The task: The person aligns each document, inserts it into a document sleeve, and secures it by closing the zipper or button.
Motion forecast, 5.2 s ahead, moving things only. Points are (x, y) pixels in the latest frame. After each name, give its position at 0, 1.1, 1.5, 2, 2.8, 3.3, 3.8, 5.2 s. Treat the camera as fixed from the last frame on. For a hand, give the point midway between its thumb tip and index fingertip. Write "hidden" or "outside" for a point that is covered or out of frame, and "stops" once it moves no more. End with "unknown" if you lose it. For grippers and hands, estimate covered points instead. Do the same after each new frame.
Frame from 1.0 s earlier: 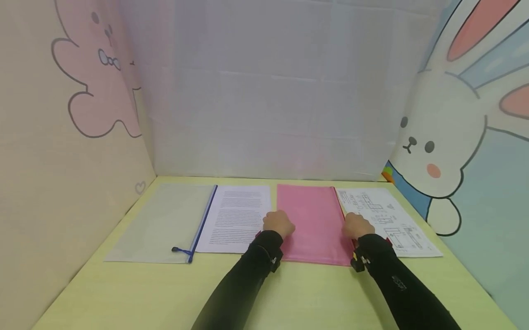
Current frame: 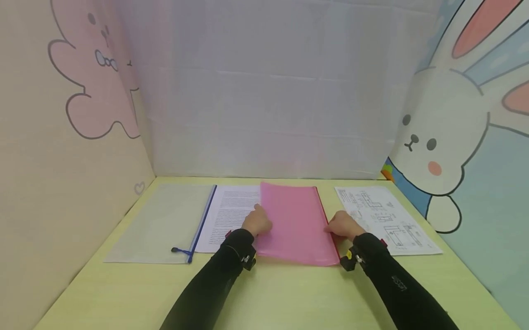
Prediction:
pink zipper document sleeve: (293, 223) (261, 227) stops
left hand: (262, 217) (228, 222) (236, 227) (270, 254) (266, 259) stops
right hand: (327, 232) (298, 268) (292, 277) (271, 282) (260, 279) (265, 280) (275, 280) (285, 266)

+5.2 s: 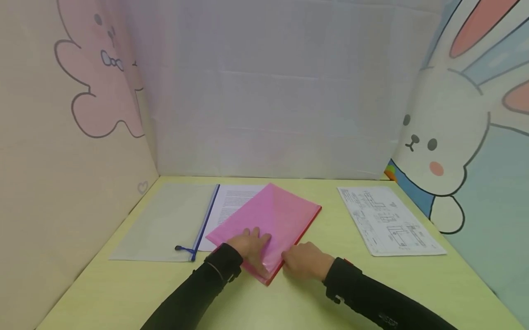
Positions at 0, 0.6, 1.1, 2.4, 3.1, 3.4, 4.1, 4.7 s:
right hand: (289, 265) (292, 259) (292, 257) (300, 248) (300, 246) (303, 242) (305, 242) (310, 239)

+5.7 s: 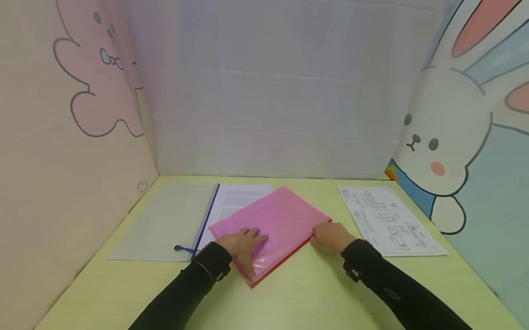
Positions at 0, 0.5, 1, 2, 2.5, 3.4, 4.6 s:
right hand: (316, 240) (318, 238) (320, 237) (326, 234) (329, 233) (335, 230) (298, 241)

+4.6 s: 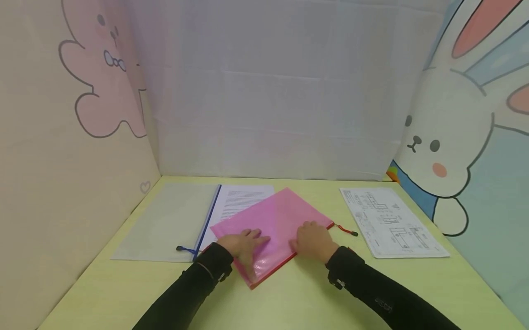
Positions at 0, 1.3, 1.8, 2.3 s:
pink zipper document sleeve: (271, 233) (280, 230) stops
left hand: (262, 260) (263, 246) (268, 253) (270, 254)

